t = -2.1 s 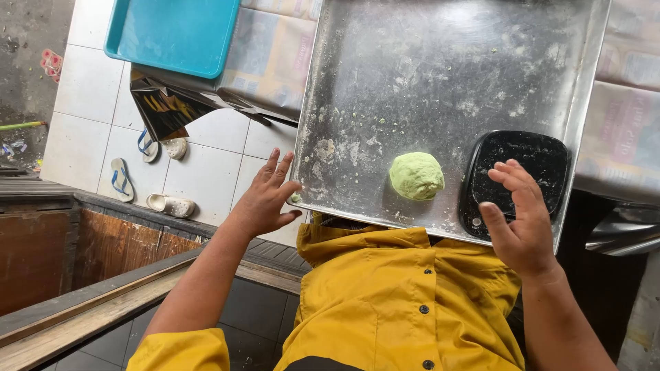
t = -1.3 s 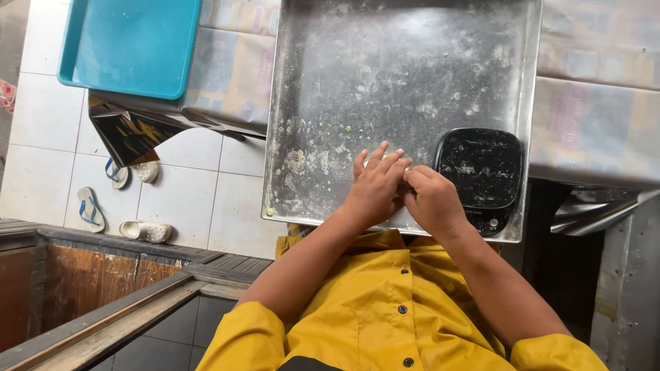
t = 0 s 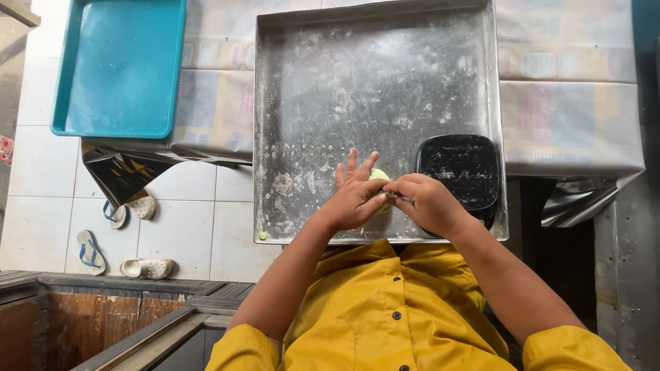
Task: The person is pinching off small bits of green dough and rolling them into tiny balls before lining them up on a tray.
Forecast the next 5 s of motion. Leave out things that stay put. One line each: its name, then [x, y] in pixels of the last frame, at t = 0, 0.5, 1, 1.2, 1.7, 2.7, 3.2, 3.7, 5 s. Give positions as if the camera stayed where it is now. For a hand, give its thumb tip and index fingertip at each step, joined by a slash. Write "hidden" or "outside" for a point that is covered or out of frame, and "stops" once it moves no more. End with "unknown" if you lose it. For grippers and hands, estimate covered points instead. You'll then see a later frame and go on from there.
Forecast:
tiny green dough ball: [390, 194] [385, 190] [442, 176] [457, 176] [457, 176] [401, 216] [450, 188] hidden hidden
left hand: [387, 196]/[392, 189] [387, 192]/[391, 191] [380, 199]/[374, 179] [377, 202]/[373, 193] [357, 208]/[363, 193] [398, 216]/[400, 200] [368, 196]/[364, 193] [391, 205]/[395, 201] [347, 195]/[405, 181]
right hand: [389, 201]/[385, 187] [391, 194]/[389, 189] [444, 177]/[449, 174] [467, 174]/[456, 176] [461, 180]/[461, 172] [405, 219]/[407, 216] [454, 192]/[458, 189] [392, 217]/[392, 208] [331, 294]/[329, 197]

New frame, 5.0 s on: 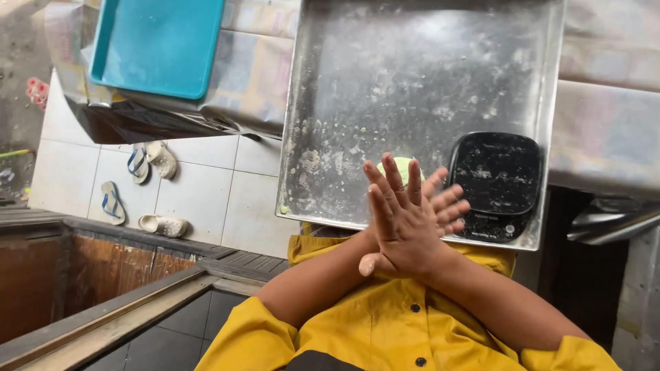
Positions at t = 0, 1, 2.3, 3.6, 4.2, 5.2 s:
left hand: [381, 185]/[444, 179] [357, 173]/[439, 172] [383, 184]/[449, 171] [370, 208]/[425, 166] [342, 244]/[349, 163] [293, 207]/[308, 196]
right hand: [354, 281]/[368, 183] [373, 245]/[391, 165] [367, 210]/[364, 170] [333, 280]/[332, 200] [370, 236]/[390, 155] [513, 227]/[500, 183]

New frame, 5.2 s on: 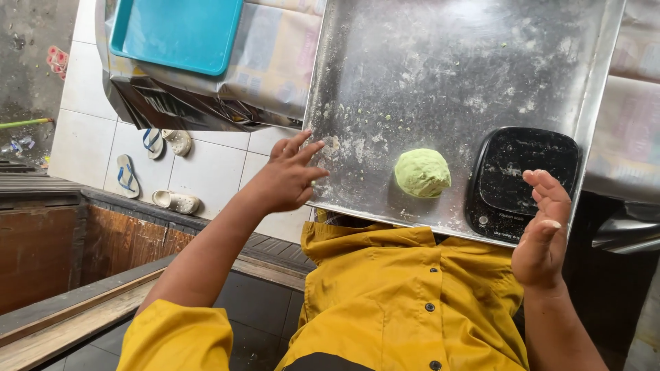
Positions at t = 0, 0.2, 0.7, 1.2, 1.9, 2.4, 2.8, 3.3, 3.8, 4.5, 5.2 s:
left hand: [310, 188]/[326, 177] [301, 195]/[319, 182] [294, 198]/[308, 185] [294, 206]/[311, 193] [291, 208]/[313, 193] [290, 210]/[306, 191] [296, 205]/[306, 188] [302, 196]/[294, 191] [298, 179]/[300, 172] [316, 188]/[305, 186] [452, 189]/[450, 181]
right hand: [553, 226]/[539, 176] [552, 226]/[536, 177] [544, 225]/[531, 178] [539, 225]/[524, 180] [534, 224]/[520, 182] [537, 223]/[522, 181] [539, 209]/[541, 182] [512, 205]/[520, 191] [506, 204]/[513, 191] [493, 207]/[498, 194] [442, 199]/[450, 179]

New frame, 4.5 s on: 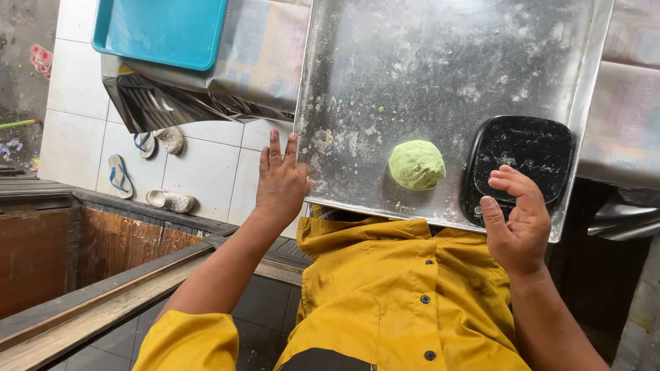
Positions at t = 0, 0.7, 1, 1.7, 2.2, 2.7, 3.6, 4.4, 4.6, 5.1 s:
tiny green dough ball: hidden hidden [445, 169] [527, 101] [498, 98] [486, 110] stops
left hand: [311, 183]/[299, 181] [447, 180]/[444, 172] [455, 176]/[450, 165] [355, 151]/[353, 140] [270, 168]/[265, 167] [267, 168]/[263, 166] [267, 169]/[262, 166] [288, 186]/[286, 192] stops
right hand: [488, 197]/[493, 183] [438, 190]/[445, 170] [446, 179]/[450, 167] [529, 105]/[531, 98] [510, 94]/[487, 104] [514, 95]/[483, 105] [505, 100]/[492, 108] [520, 111]/[518, 94] [530, 107]/[526, 91] [543, 107]/[542, 91]

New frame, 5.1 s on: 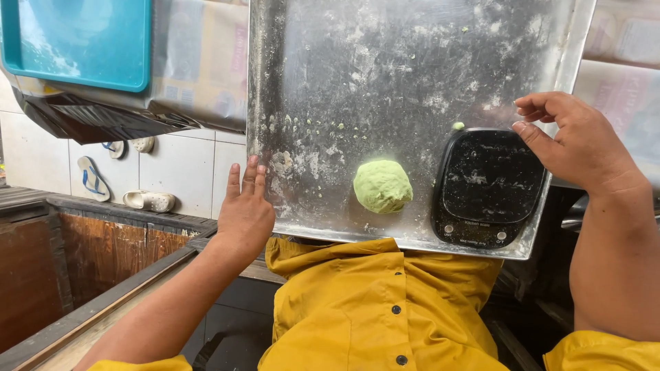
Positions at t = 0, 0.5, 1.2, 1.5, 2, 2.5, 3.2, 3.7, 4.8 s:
tiny green dough ball: hidden [376, 126] [442, 118] [444, 109] [467, 109] [459, 118] [461, 118] [460, 120] [466, 120]
left hand: [258, 220]/[252, 226] [378, 138]/[368, 146] [291, 181]/[288, 171] [314, 183]/[311, 171] [325, 187]/[323, 175] [327, 190]/[326, 177] [330, 191]/[328, 179] [332, 192]/[332, 178] [405, 202]/[413, 180]
right hand: [520, 128]/[520, 107] [475, 134]/[473, 116] [435, 124]/[441, 115] [442, 117]/[442, 109] [472, 104]/[466, 107] [468, 114]/[461, 114] [468, 117]/[464, 120] [468, 118]/[465, 118] [408, 201]/[406, 197]

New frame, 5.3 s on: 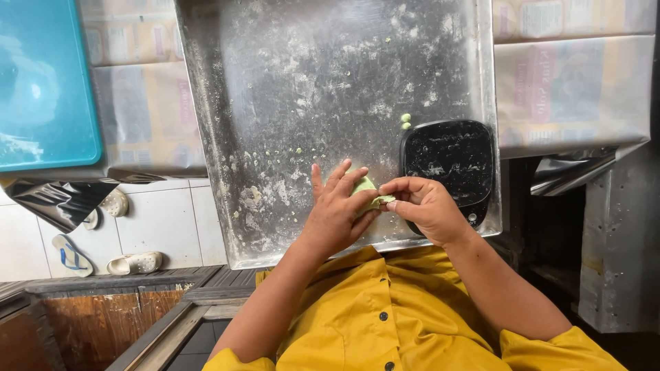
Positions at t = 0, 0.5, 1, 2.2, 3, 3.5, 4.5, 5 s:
tiny green dough ball: [386, 200] [411, 180] [394, 213] [435, 169] [392, 214] [408, 197] [386, 215] [374, 225]
left hand: [379, 211]/[377, 197] [382, 208]/[380, 191] [394, 214]/[393, 204] [336, 218]/[346, 202] [386, 216]/[387, 215] [339, 212]/[341, 210] [261, 326]/[263, 294] [315, 193]/[392, 182]
right hand: [385, 210]/[382, 193] [416, 186]/[417, 175] [394, 216]/[395, 216] [443, 175]/[438, 168] [398, 209]/[395, 211] [413, 200]/[413, 198] [390, 303]/[366, 203] [487, 194]/[412, 135]

